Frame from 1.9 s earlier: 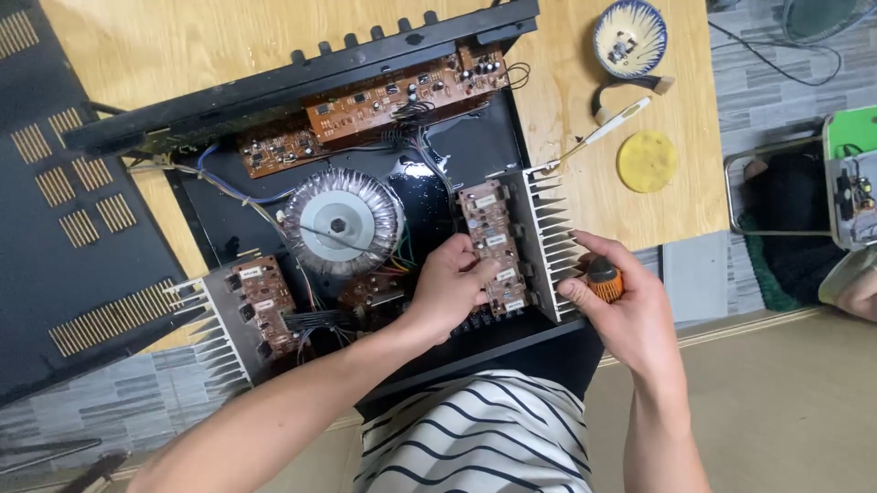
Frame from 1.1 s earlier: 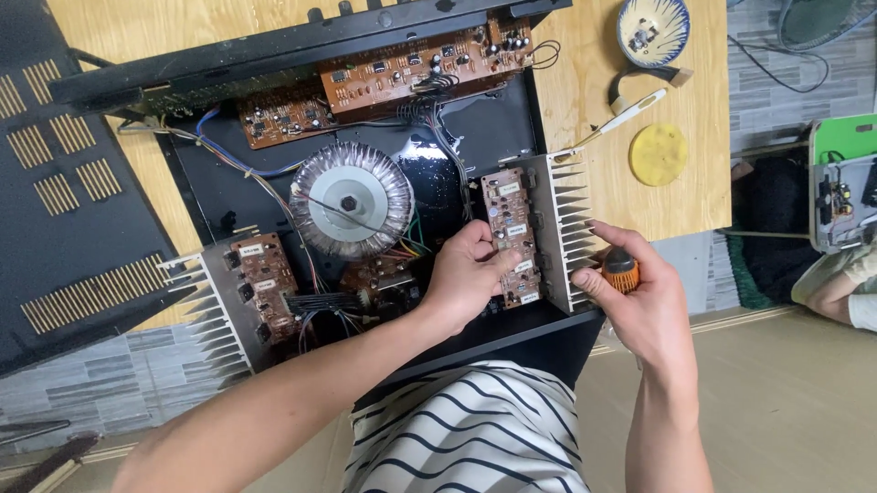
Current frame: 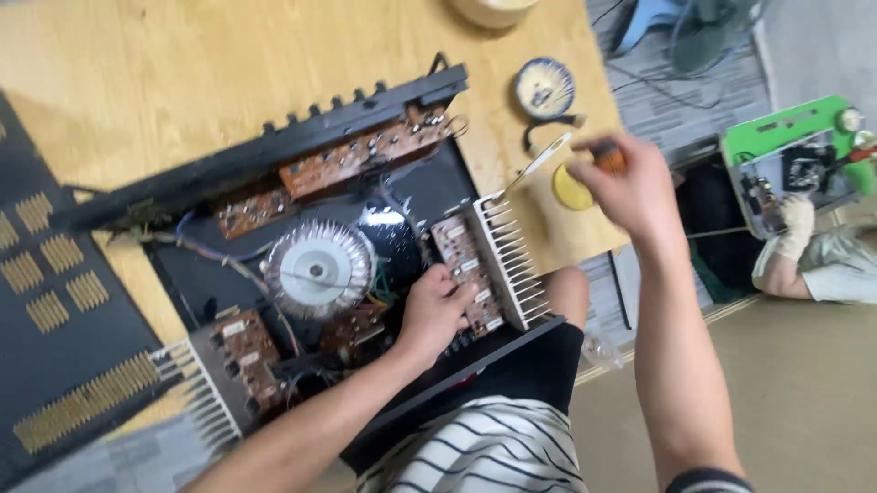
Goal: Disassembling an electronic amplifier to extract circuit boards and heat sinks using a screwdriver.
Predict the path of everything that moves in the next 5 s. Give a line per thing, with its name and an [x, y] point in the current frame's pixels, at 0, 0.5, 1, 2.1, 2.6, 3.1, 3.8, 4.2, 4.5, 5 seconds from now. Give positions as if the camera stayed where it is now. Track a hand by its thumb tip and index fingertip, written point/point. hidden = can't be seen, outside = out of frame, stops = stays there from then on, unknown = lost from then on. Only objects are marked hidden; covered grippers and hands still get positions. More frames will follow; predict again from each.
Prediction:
orange-handled screwdriver: [607, 157] hidden hidden [487, 275] [454, 280] [530, 231] [533, 260] stops
narrow brown circuit board with white resistors: [467, 274] [447, 242] [428, 263] [439, 370] [419, 365] [433, 319] [457, 282] [459, 276] stops
left hand: [477, 289]/[467, 285] [459, 265]/[451, 255] [444, 292]/[438, 285] [450, 408]/[433, 397] [434, 416]/[422, 427] [438, 338]/[436, 313] [456, 290]/[449, 285] [455, 285]/[452, 279] stops

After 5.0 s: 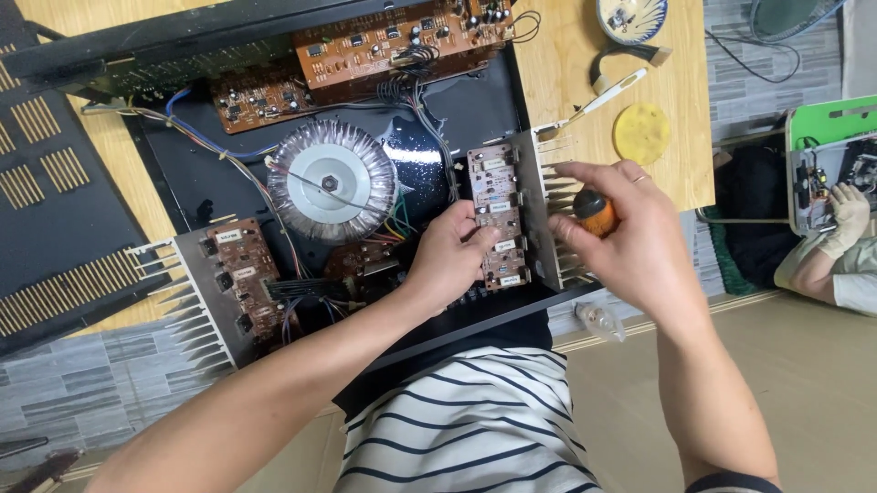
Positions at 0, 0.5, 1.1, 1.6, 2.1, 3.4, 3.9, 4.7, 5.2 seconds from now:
orange-handled screwdriver: [595, 212] [538, 157] [536, 156] [534, 147] [532, 148] [480, 152] [431, 253] [458, 217] [459, 213]
narrow brown circuit board with white resistors: [499, 216] [491, 224] [493, 227] [491, 222] [493, 220] [512, 256] [501, 178] stops
left hand: [491, 227]/[488, 220] [486, 237]/[482, 192] [489, 237]/[474, 202] [491, 231]/[473, 198] [494, 229]/[480, 200] [512, 240]/[485, 193] [504, 241]/[501, 220] [490, 255]/[504, 231] [499, 277]/[478, 226]
right hand: [561, 223]/[561, 165] [552, 172]/[490, 148] [542, 182]/[499, 164] [558, 165]/[512, 149] [554, 165]/[514, 149] [482, 196]/[474, 129] [467, 265]/[415, 234] [497, 249]/[462, 199] [500, 241]/[467, 189]

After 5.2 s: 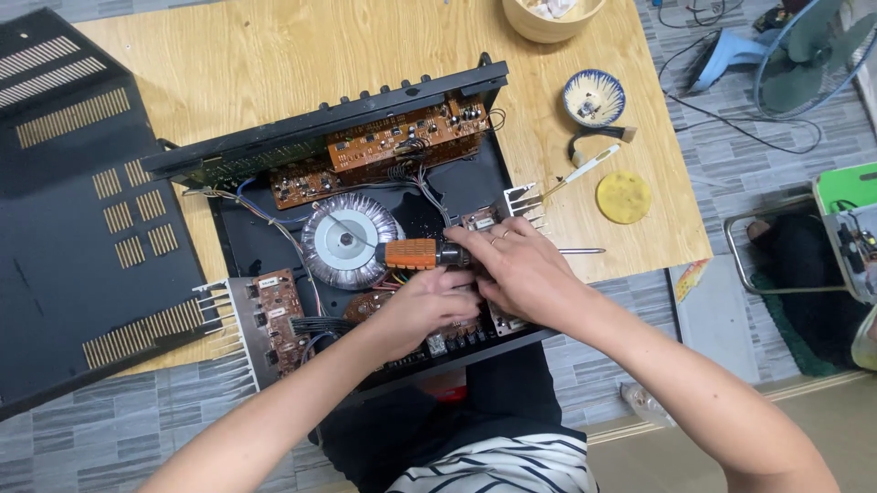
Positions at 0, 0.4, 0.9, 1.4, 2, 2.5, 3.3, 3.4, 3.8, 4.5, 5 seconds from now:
orange-handled screwdriver: [447, 253] [445, 260] [411, 279] [355, 272] [385, 248] [385, 251] [379, 244] [378, 243] [377, 238] [371, 252] [370, 252]
left hand: [480, 305]/[469, 269] [420, 298]/[393, 232] [390, 295]/[388, 267] [313, 307]/[310, 267] [348, 276]/[355, 236] [349, 277]/[353, 238] [331, 255]/[351, 232] [325, 251]/[351, 232] [327, 239]/[350, 231] [363, 276]/[342, 244] [358, 276]/[345, 238]
right hand: [485, 278]/[450, 233] [487, 280]/[452, 232] [485, 281]/[453, 230] [475, 270]/[478, 267] [471, 263]/[482, 265] [473, 266]/[481, 266] stops

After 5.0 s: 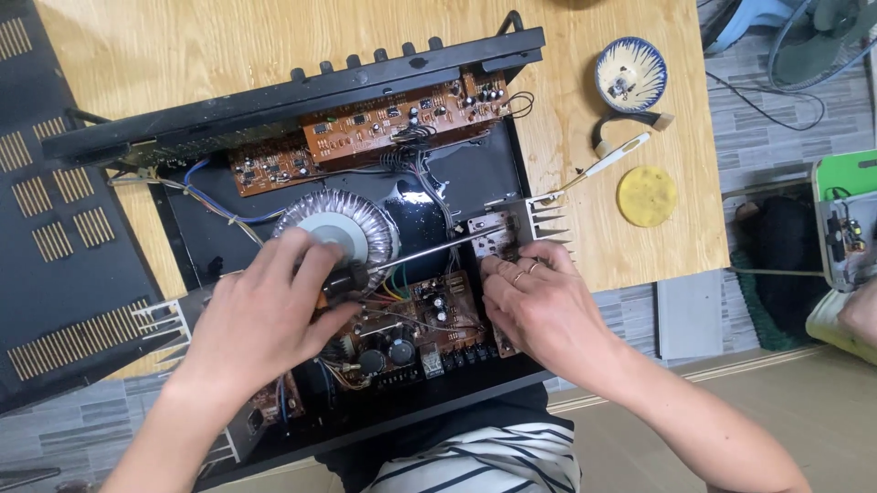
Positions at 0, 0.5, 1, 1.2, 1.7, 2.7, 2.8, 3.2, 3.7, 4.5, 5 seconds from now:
orange-handled screwdriver: [362, 274] [362, 281] [360, 284] [358, 283] [360, 285] [362, 283] [361, 284] [370, 282] [365, 286] [377, 297] [367, 297]
left hand: [347, 304]/[330, 258] [357, 315]/[333, 265] [351, 303]/[342, 282] [351, 309]/[343, 286] [350, 316]/[323, 283] [360, 306]/[311, 284] [365, 303]/[317, 281] [355, 282]/[311, 276] [368, 304]/[324, 284] [359, 293]/[320, 286] [352, 289]/[314, 296]
right hand: [489, 297]/[489, 294] [488, 296]/[490, 295] [456, 295]/[456, 277] [415, 274]/[409, 256] [372, 284]/[377, 270] [391, 277]/[394, 281] [389, 276]/[395, 281] [393, 275]/[394, 274] [393, 278]/[402, 285] [397, 290]/[406, 289] [387, 294]/[391, 291]

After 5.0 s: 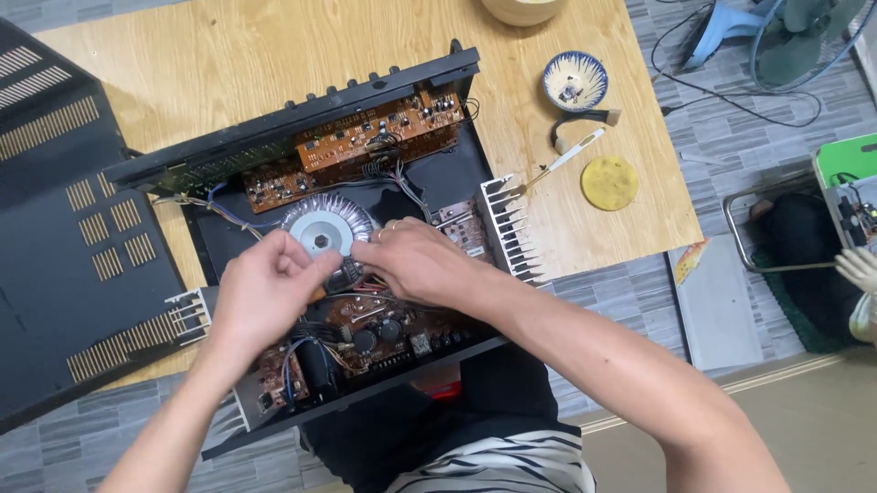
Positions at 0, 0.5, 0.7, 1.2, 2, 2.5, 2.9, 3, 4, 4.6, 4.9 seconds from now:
left hand: [336, 266]/[306, 274] [324, 279]/[317, 268] [338, 304]/[314, 271] [328, 294]/[322, 268] [312, 298]/[303, 259] [310, 287]/[298, 263] [305, 283]/[301, 272] [303, 281]/[305, 273] [306, 293]/[302, 277] [332, 299]/[311, 264] [310, 297]/[300, 259]
right hand: [365, 268]/[369, 268] [366, 272]/[369, 263] [372, 266]/[377, 267] [370, 262]/[380, 262] [383, 254]/[389, 257] [383, 252]/[385, 253] [385, 253]/[384, 246] [385, 253]/[383, 245] [392, 250]/[393, 242] [399, 239]/[395, 237] [392, 242]/[381, 244]

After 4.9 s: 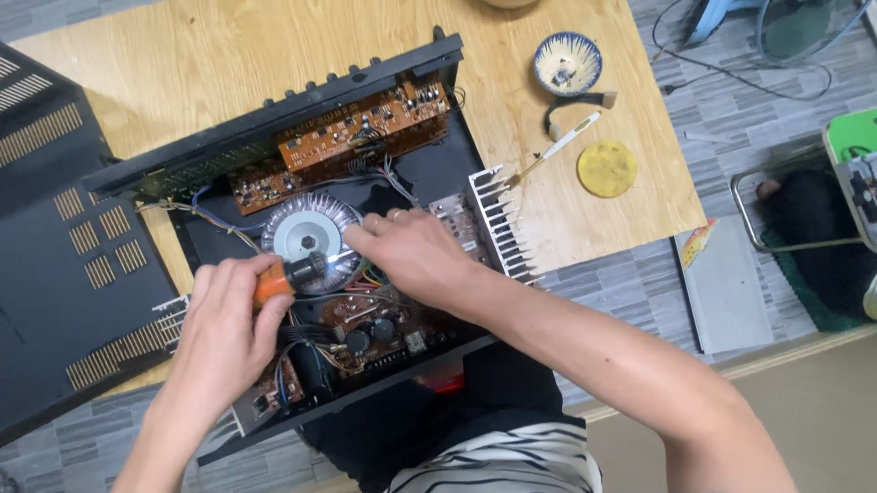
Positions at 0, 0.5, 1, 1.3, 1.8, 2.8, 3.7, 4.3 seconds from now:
orange-handled screwdriver: [312, 267] [320, 262] [325, 268] [322, 258] [319, 259] [328, 263] [331, 277] [330, 268]
left hand: [289, 299]/[277, 261] [298, 294]/[283, 256] [301, 295]/[290, 267] [296, 287]/[280, 269] [284, 290]/[273, 275] [293, 298]/[283, 275] [290, 301]/[302, 300] [295, 305]/[289, 274]
right hand: [371, 238]/[361, 240] [379, 234]/[360, 229] [382, 237]/[360, 227] [385, 235]/[368, 230] [382, 232]/[371, 232] [385, 235]/[375, 231] [405, 246]/[385, 236] [451, 292]/[446, 293]

